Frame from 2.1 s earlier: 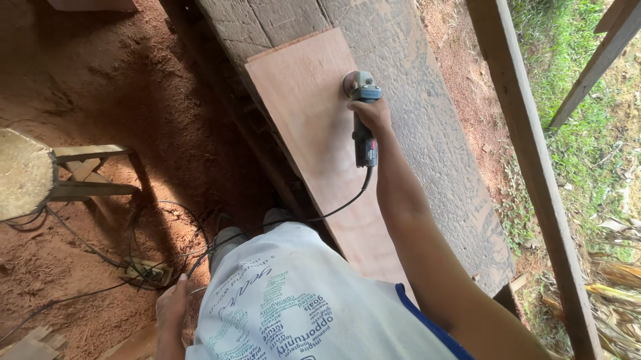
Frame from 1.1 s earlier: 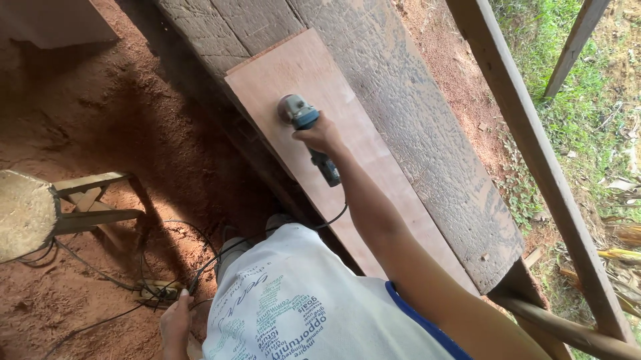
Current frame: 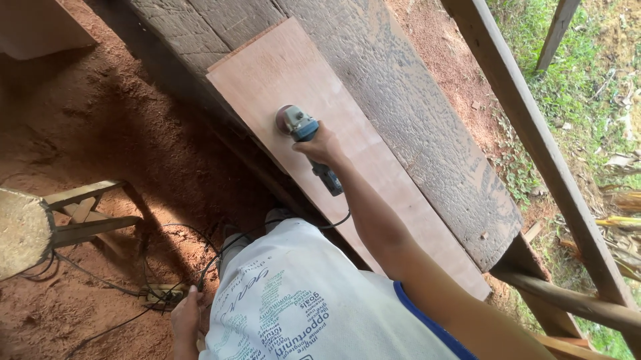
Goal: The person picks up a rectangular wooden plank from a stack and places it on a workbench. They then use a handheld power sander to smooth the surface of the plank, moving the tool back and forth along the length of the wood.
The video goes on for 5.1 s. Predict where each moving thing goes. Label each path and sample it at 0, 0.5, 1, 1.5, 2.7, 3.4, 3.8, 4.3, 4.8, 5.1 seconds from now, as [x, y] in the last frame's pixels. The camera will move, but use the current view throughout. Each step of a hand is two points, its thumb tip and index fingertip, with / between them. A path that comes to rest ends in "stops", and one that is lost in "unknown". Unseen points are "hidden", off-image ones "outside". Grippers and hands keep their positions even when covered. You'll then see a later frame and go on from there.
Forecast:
blue handheld power sander: [309, 143] [292, 145] [359, 121] [368, 138] [302, 132] [290, 106] [310, 88] [327, 75] [350, 107] [319, 130]
black power cord: [214, 260] [211, 260] [221, 255] [220, 259] [215, 259] [199, 250] [201, 247] [205, 242] [196, 237] [184, 230]
left hand: [194, 285]/[203, 295] [190, 286]/[197, 296] [200, 276]/[207, 285] [200, 281]/[208, 291] [192, 308]/[200, 315] [179, 277]/[190, 285] [177, 273]/[187, 282] [179, 270]/[190, 281] [173, 262]/[181, 274] [160, 249]/[169, 261]
right hand: [295, 146]/[312, 130] [280, 151]/[298, 135] [344, 118]/[355, 113] [354, 134]/[365, 126] [286, 135]/[303, 119] [273, 107]/[285, 94] [292, 88]/[306, 77] [313, 73]/[321, 68] [335, 102]/[347, 95] [304, 131]/[322, 118]

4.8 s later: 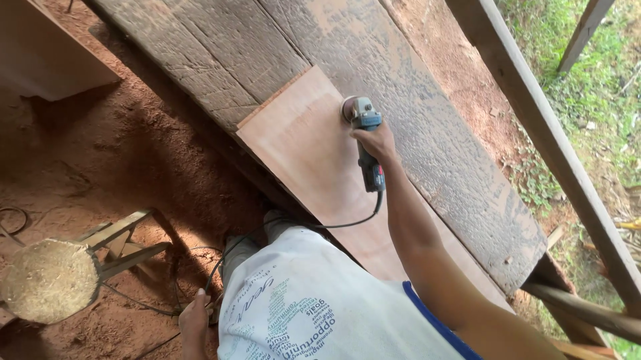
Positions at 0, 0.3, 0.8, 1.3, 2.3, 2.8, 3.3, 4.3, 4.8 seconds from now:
blue handheld power sander: [368, 137] [337, 159] [298, 157] [335, 135] [354, 147] [313, 168] [283, 160] [326, 130] [310, 152]
black power cord: [220, 261] [209, 254] [212, 268] [213, 264] [218, 261] [212, 265] [211, 267] [214, 273] [213, 263]
left hand: [200, 287]/[208, 296] [188, 275]/[196, 285] [189, 292]/[197, 302] [188, 289]/[197, 299] [191, 291]/[199, 300] [191, 290]/[200, 298] [193, 294]/[201, 302] [189, 304]/[198, 312] [182, 293]/[196, 301]
right hand: [352, 133]/[364, 124] [322, 162]/[339, 147] [288, 162]/[303, 144] [321, 135]/[334, 124] [339, 145]/[356, 133] [299, 174]/[313, 154] [270, 166]/[283, 141] [310, 129]/[323, 116] [297, 156]/[313, 138]

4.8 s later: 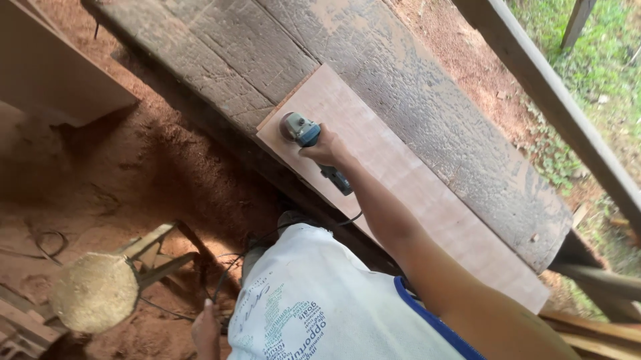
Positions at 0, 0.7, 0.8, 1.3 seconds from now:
blue handheld power sander: [314, 147] [372, 119] [374, 125] [333, 160]
black power cord: [231, 265] [242, 261] [243, 260] [247, 255]
left hand: [205, 295]/[219, 302] [215, 292]/[228, 301] [217, 291]/[229, 300] [221, 285]/[230, 295]
right hand: [301, 153]/[315, 133] [358, 116]/[376, 109] [358, 122]/[376, 111] [322, 167]/[337, 147]

